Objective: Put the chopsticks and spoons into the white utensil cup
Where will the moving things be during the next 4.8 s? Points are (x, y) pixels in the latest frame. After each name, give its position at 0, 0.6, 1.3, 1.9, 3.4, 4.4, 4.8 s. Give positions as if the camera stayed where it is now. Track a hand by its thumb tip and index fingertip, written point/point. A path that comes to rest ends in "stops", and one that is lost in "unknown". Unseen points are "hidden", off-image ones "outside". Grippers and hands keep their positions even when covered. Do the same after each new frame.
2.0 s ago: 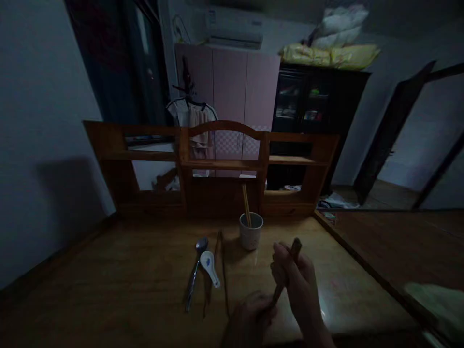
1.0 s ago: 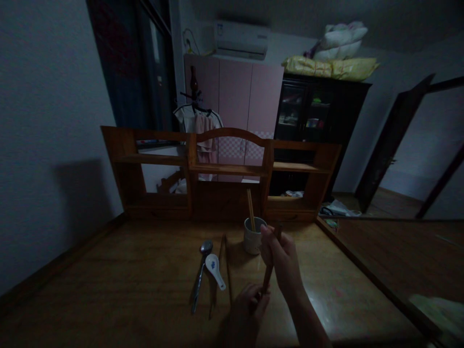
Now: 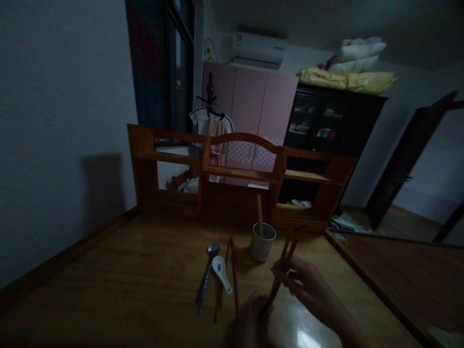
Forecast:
pair of wooden chopsticks: (281, 275) (280, 194) (267, 215) (267, 214) stops
pair of dark wooden chopsticks: (228, 276) (228, 276) (228, 276) (228, 276) (228, 269) (261, 248) (309, 267)
left hand: (267, 306)/(271, 300) (273, 305)/(278, 311) (271, 306)/(278, 312) (272, 307)/(280, 314) (270, 313)/(278, 308) (280, 311)/(281, 303) (282, 310)/(263, 275)
right hand: (276, 269)/(272, 269) (279, 190)/(280, 190) (263, 223)/(264, 219) (264, 227)/(262, 219) (240, 260)/(227, 255) (254, 252)/(253, 257) (306, 260)/(304, 266)

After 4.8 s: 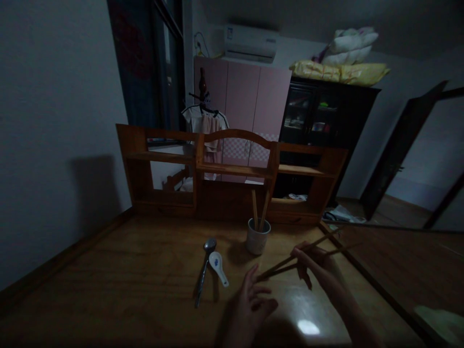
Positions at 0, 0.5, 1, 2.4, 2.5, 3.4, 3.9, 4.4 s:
pair of dark wooden chopsticks: (301, 258) (295, 261) (292, 258) (293, 262) (293, 262) (287, 264) (303, 291) (300, 266)
left hand: (275, 300)/(259, 268) (265, 287)/(269, 290) (273, 298)/(278, 294) (271, 302)/(275, 294) (270, 301)/(275, 294) (271, 296)/(271, 295) (273, 308)/(277, 305) (275, 299)/(275, 297)
right hand: (297, 251)/(296, 257) (286, 260)/(288, 268) (287, 260)/(288, 261) (295, 252)/(297, 261) (295, 253)/(298, 261) (299, 275)/(282, 260) (300, 292)/(293, 302) (299, 263)/(298, 266)

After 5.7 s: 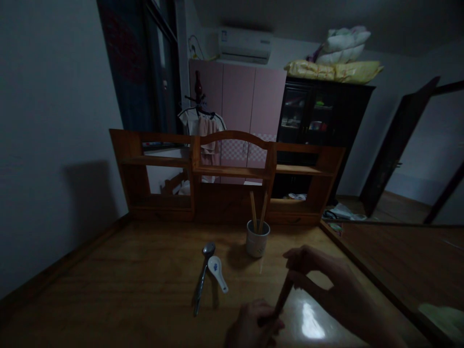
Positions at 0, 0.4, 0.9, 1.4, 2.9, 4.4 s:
pair of dark wooden chopsticks: (287, 285) (290, 291) (291, 288) (291, 289) (288, 284) (271, 214)
left hand: (286, 317)/(284, 329) (288, 322)/(286, 330) (287, 320)/(287, 326) (288, 322)/(288, 330) (285, 321)/(285, 327) (273, 318)/(277, 300)
right hand: (293, 271)/(289, 264) (302, 266)/(299, 266) (304, 260)/(295, 245) (299, 261)/(299, 258) (296, 256)/(293, 252) (275, 205)/(275, 209)

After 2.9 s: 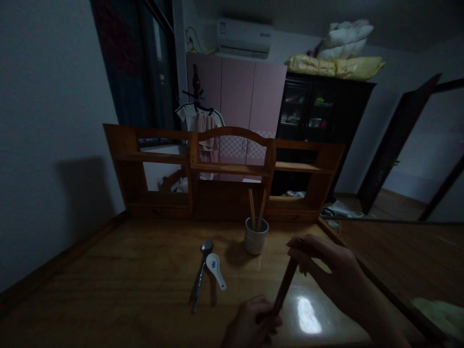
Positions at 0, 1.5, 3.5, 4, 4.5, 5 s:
pair of dark wooden chopsticks: (286, 281) (270, 212) (277, 212) stops
left hand: (283, 317)/(283, 324) (271, 314)/(275, 297) (274, 306)/(278, 306) unknown
right hand: (294, 254)/(292, 251) (273, 203)/(274, 206) unknown

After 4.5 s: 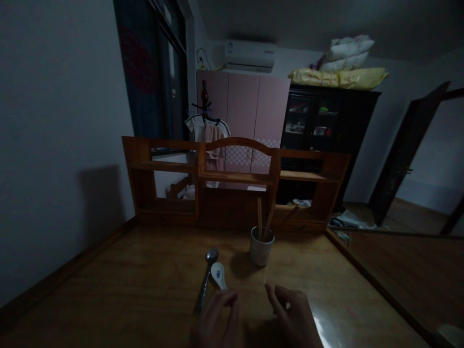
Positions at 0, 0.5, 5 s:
large metal spoon: (206, 278) (207, 276) (269, 237)
left hand: (235, 302)/(239, 294) (203, 292)/(200, 299) (242, 318)/(239, 328)
right hand: (268, 288)/(279, 314) (260, 298)/(265, 321) (282, 233)/(280, 229)

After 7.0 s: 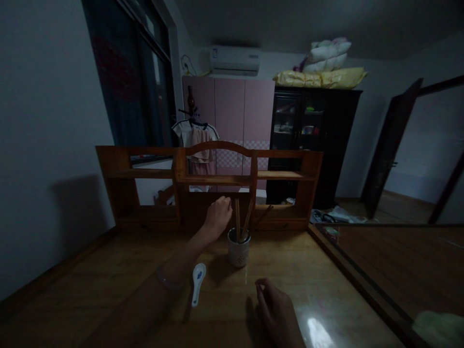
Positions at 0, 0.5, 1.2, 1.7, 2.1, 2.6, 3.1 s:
white ceramic soup spoon: (198, 281) (198, 281) (198, 281) (208, 273) (226, 216) (237, 233) hidden
left hand: (228, 206)/(231, 207) (229, 216)/(230, 215) (205, 244)/(200, 241) (204, 257)/(210, 251) (220, 207)/(220, 210) (233, 221)/(233, 220) unknown
right hand: (259, 290)/(255, 291) (260, 291)/(255, 294) (259, 292)/(255, 295) (258, 292)/(255, 295) (258, 291)/(255, 295) (258, 291)/(255, 298) (258, 292)/(256, 301)

